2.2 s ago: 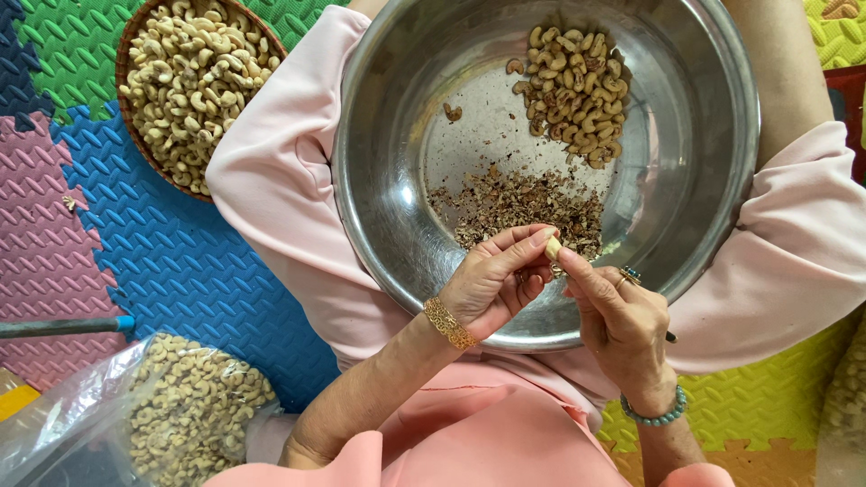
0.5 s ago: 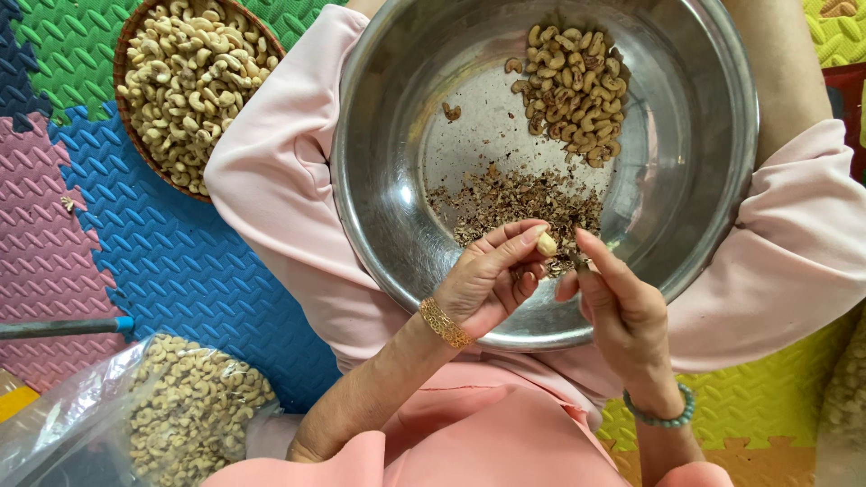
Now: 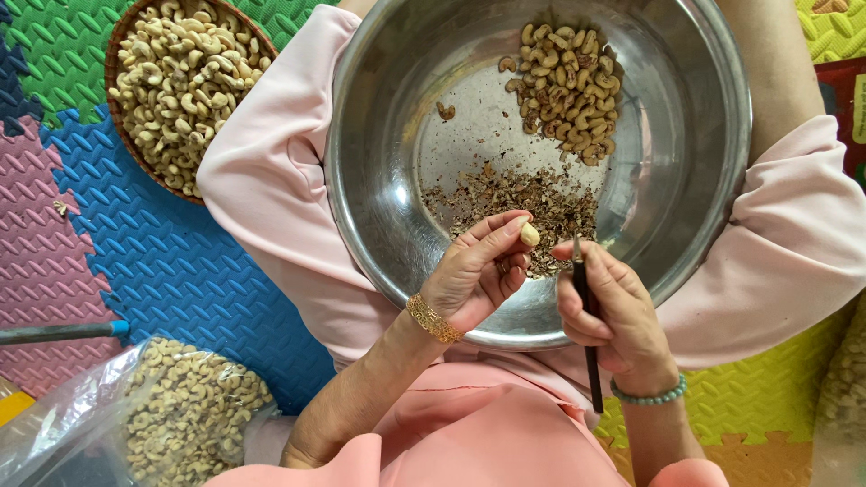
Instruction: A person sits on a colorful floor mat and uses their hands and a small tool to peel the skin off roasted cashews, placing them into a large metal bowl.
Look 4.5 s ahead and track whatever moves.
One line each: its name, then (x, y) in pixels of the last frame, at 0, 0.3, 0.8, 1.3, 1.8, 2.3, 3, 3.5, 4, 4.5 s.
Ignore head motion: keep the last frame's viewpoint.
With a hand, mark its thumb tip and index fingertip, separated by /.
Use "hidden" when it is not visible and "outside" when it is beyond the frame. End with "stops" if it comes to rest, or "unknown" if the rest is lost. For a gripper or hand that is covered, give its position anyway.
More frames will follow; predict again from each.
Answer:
pale cashew nut: (529, 234) (528, 234) (532, 240) (532, 240) (532, 238) (536, 240) (539, 239) (541, 238) (542, 241) (543, 248)
small black-handled peeling knife: (586, 314) (588, 311) (591, 305) (595, 283) (587, 275) (578, 281) stops
left hand: (515, 229)/(525, 220) (514, 229)/(524, 221) (519, 236)/(527, 227) (518, 235)/(526, 228) (520, 234)/(526, 228) (525, 236)/(530, 228) (523, 238)/(529, 231) (525, 240)/(532, 234) (526, 242)/(533, 233) (530, 245)/(539, 234)
right hand: (592, 260)/(557, 252) (589, 260)/(562, 251) (595, 256)/(565, 265) (563, 266)/(558, 249) (571, 267)/(566, 234) (553, 277)/(546, 240) (555, 272)/(548, 243) stops

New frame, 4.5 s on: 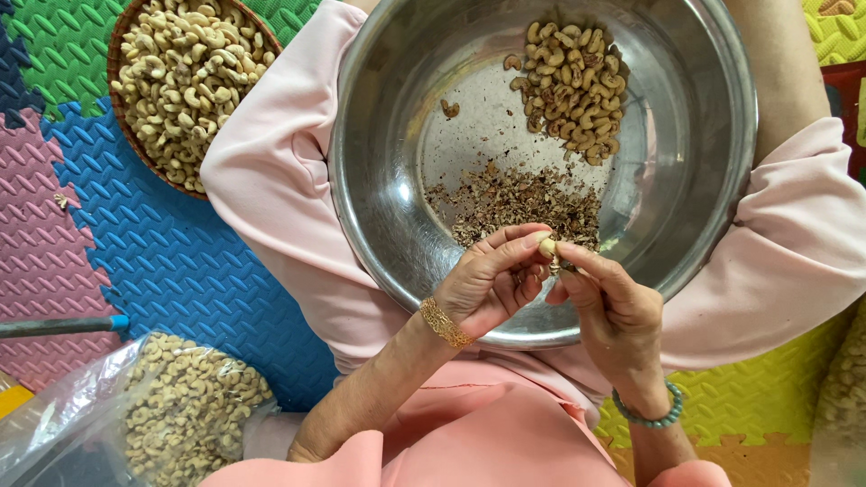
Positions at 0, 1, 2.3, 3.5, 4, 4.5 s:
small black-handled peeling knife: (585, 281) (590, 289) (589, 281) (593, 298) (593, 284) (585, 287)
right hand: (564, 275)/(557, 247) (565, 279)/(553, 257) (580, 284)/(564, 262) (563, 285)/(548, 266) (568, 282)/(556, 256) (572, 289)/(556, 260)

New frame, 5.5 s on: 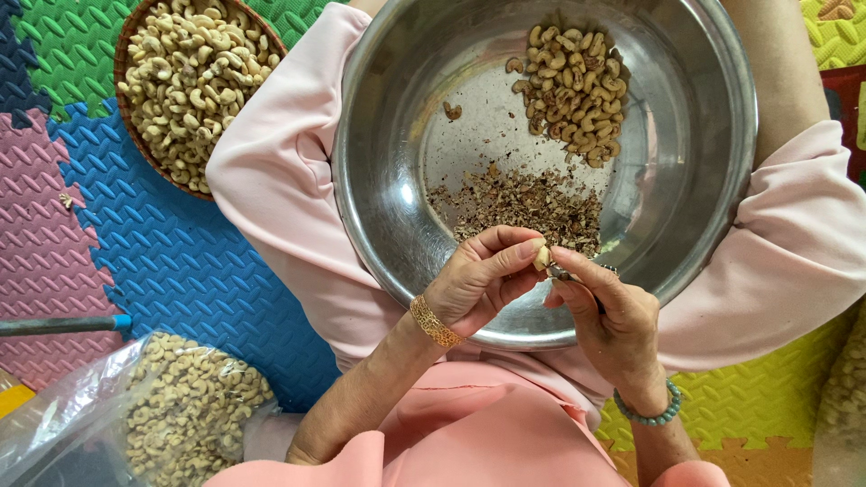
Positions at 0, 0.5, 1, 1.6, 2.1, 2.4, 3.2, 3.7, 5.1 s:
pale cashew nut: (541, 257) (542, 261) (544, 269) (549, 272) (545, 265) (523, 249) (405, 185) (443, 216) (468, 239)
small black-handled peeling knife: (586, 291) (587, 293) (589, 294) (596, 295) (592, 284) (602, 276) (623, 324) (570, 285) (517, 276)
left hand: (530, 250)/(538, 242) (531, 253)/(541, 244) (533, 260)/(546, 249) (537, 263)/(551, 248) (531, 256)/(548, 242) (518, 240)/(542, 227) (395, 204)/(411, 163) (427, 228)/(438, 204) (460, 251)/(468, 224)
right hand: (564, 288)/(556, 257) (561, 287)/(550, 262) (559, 288)/(549, 260) (563, 288)/(551, 273) (572, 285)/(560, 264) (586, 280)/(579, 242) (616, 275)/(614, 238) (563, 254)/(545, 226) (500, 276)/(481, 245)

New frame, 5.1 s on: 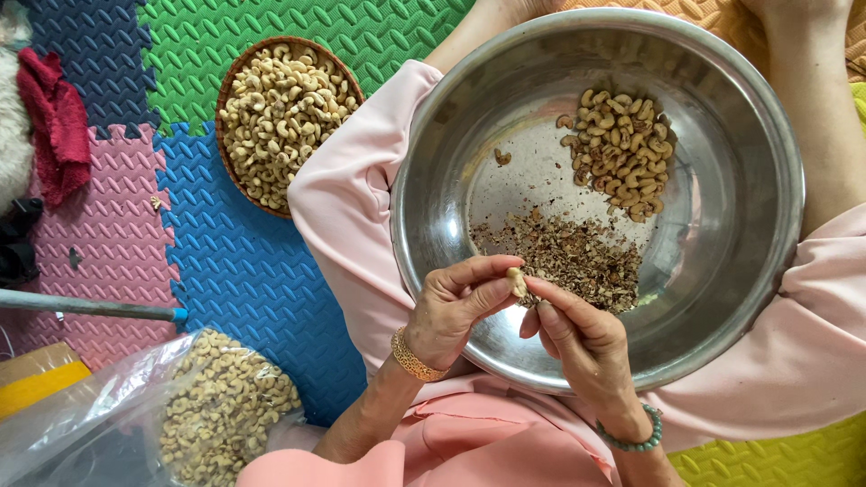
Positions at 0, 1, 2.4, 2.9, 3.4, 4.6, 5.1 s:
pale cashew nut: (517, 281) (519, 285) (528, 290) (527, 286) (530, 281) (534, 271) (535, 275)
left hand: (509, 292)/(519, 267) (505, 297)/(522, 271) (517, 299)/(536, 274) (515, 296)/(534, 266) (521, 291)/(537, 268) (531, 285)/(530, 264) (534, 290)/(531, 268)
right hand: (545, 320)/(529, 288) (543, 322)/(530, 290) (553, 321)/(543, 293) (557, 315)/(546, 290) stops

